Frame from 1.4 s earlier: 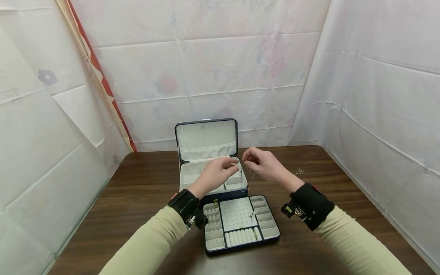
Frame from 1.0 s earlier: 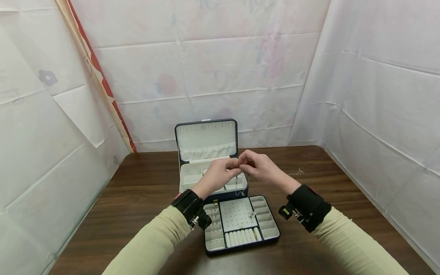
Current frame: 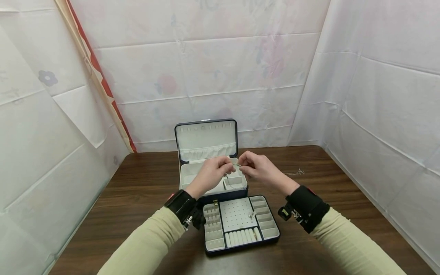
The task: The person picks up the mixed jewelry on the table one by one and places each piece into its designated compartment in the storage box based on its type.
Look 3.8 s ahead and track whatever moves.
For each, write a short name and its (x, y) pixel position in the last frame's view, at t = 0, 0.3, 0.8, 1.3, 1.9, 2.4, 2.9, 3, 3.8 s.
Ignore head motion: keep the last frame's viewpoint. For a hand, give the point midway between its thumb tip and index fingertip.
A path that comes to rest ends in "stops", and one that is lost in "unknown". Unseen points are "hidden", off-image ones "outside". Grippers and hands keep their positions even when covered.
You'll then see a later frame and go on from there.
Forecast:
left hand: (227, 168) (223, 165) (218, 165) (214, 165) (212, 166) (212, 166) (208, 162) (207, 163) (207, 171)
right hand: (234, 168) (236, 168) (238, 169) (240, 168) (241, 168) (242, 169) (245, 167) (245, 167) (241, 159)

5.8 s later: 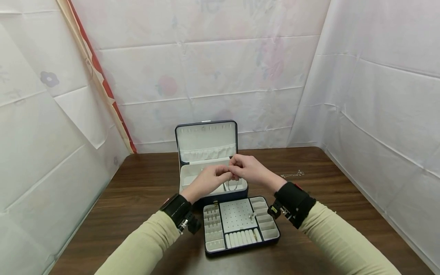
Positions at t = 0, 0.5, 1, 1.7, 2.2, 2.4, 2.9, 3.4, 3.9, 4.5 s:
thin silver chain necklace: (232, 182) (232, 183) (231, 184) (230, 185) (230, 185) (229, 185) (228, 186) (228, 184) (224, 180) (218, 175)
left hand: (228, 176) (226, 176) (222, 176) (220, 177) (220, 177) (222, 177) (223, 177) (220, 175) (218, 171) (211, 162)
right hand: (224, 170) (224, 171) (224, 172) (225, 173) (227, 174) (227, 174) (224, 175) (226, 174) (225, 169) (217, 162)

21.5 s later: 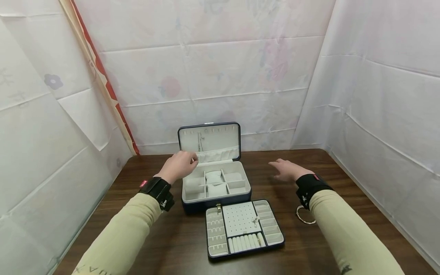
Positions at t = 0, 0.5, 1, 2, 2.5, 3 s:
left hand: (190, 163) (184, 173) (177, 182) (177, 191) stops
right hand: (266, 171) (280, 177) (284, 179) (283, 184) stops

